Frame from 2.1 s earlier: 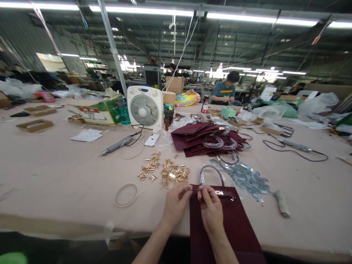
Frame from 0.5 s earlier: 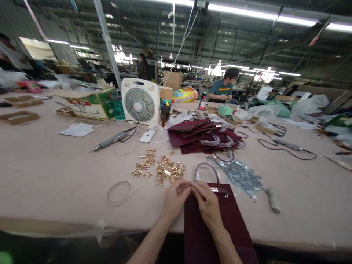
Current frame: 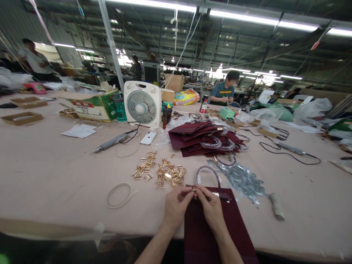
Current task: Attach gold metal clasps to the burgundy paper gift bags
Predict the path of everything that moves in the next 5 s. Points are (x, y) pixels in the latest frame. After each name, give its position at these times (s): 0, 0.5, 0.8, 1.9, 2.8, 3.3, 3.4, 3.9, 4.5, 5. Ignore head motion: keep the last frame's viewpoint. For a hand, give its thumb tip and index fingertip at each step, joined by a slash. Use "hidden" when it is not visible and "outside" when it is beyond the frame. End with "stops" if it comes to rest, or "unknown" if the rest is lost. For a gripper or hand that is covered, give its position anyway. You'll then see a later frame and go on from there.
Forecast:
burgundy gift bag with handle: (218, 226) (218, 226) (218, 226) (218, 226) (218, 226) (225, 236) (225, 235) (221, 230) stops
gold metal clasp: (195, 190) (197, 191) (207, 190) (205, 204) (219, 201) (219, 195) (220, 195) (221, 195) (219, 193) (217, 194)
left hand: (193, 193)/(193, 190) (195, 196)/(196, 190) (197, 197)/(193, 184) (200, 205)/(203, 204) (198, 197)/(194, 186) (201, 190)/(202, 190) (200, 188)/(199, 184) (200, 189)/(210, 193) (200, 190)/(209, 192) (201, 192)/(207, 192)
right hand: (197, 191)/(195, 185) (200, 189)/(197, 187) (212, 192)/(209, 187) (206, 208)/(203, 202) (221, 204)/(217, 198) (221, 199)/(217, 193) (222, 199)/(218, 193) (224, 199)/(219, 193) (222, 199)/(215, 192) (225, 203)/(213, 192)

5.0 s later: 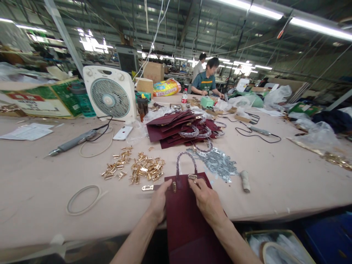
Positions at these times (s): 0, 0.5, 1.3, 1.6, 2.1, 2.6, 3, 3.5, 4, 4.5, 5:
right hand: (198, 188)/(188, 179) (196, 187)/(188, 180) (197, 190)/(189, 181) (200, 199)/(188, 180) (200, 204)/(186, 185) (200, 197)/(192, 183) (198, 185)/(193, 180) (190, 184)/(186, 186) (192, 183)/(188, 177) (190, 187)/(188, 180) (190, 186)/(189, 179)

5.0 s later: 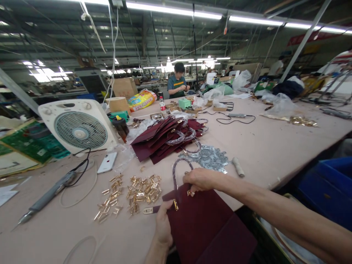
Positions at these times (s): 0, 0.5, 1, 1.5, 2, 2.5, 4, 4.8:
burgundy gift bag with handle: (201, 222) (201, 223) (198, 217) (200, 218) (196, 217) (196, 219) (198, 222) (199, 219)
right hand: (190, 194)/(188, 187) (195, 196)/(192, 192) (190, 191)/(188, 190) (189, 191)/(190, 190) (187, 191)/(189, 189) (186, 191)/(189, 192) (186, 192)/(189, 190) (191, 189)/(186, 178)

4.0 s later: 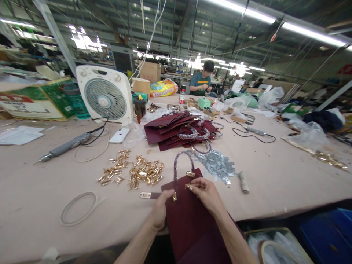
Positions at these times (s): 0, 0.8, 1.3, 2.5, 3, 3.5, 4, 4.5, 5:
burgundy gift bag with handle: (195, 217) (197, 216) (195, 218) (191, 220) (191, 222) (191, 222) (191, 222) (193, 220) (189, 222)
gold metal clasp: (188, 187) (190, 187) (189, 189) (189, 192) (195, 196) (196, 195) (196, 196) (193, 193) (205, 191)
right hand: (188, 187)/(191, 186) (193, 185)/(191, 173) (191, 188)/(188, 179) (195, 197)/(187, 193) (199, 206)/(193, 201) (201, 206)/(195, 199) (202, 202)/(197, 196) (198, 197)/(194, 192) (209, 196)/(208, 192)

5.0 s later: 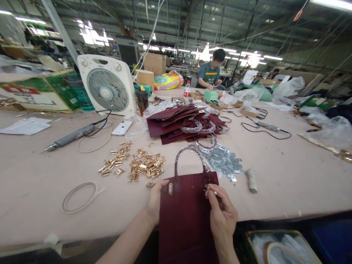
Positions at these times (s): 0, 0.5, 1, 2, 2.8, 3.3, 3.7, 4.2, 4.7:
gold metal clasp: (207, 188) (209, 188) (201, 183) (204, 189) (202, 196) (198, 202) (198, 204) (204, 188) (204, 190)
left hand: (170, 182)/(183, 185) (171, 181)/(182, 183) (174, 180)/(184, 181) (202, 195)/(203, 189) (198, 200)/(198, 195) (195, 207)/(194, 205) (192, 209)/(193, 211) (171, 191)/(165, 178) (165, 177)/(165, 174)
right hand: (211, 194)/(210, 190) (211, 192)/(210, 187) (205, 184)/(202, 182) (206, 191)/(203, 188) (202, 198)/(199, 194) (197, 207)/(197, 204) (197, 209)/(198, 206) (204, 192)/(204, 186) (204, 194)/(203, 187)

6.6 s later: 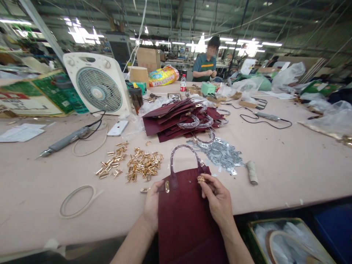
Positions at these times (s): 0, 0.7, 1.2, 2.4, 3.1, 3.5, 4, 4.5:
gold metal clasp: (201, 179) (199, 180) (195, 181) (192, 181) (189, 178) (188, 178) (186, 177) (189, 182)
right hand: (203, 183)/(202, 177) (201, 185)/(199, 179) (198, 185)/(195, 178) (198, 186)/(191, 176) (195, 183)/(187, 175) (192, 184)/(185, 176) (192, 186)/(184, 175) (196, 192)/(183, 180)

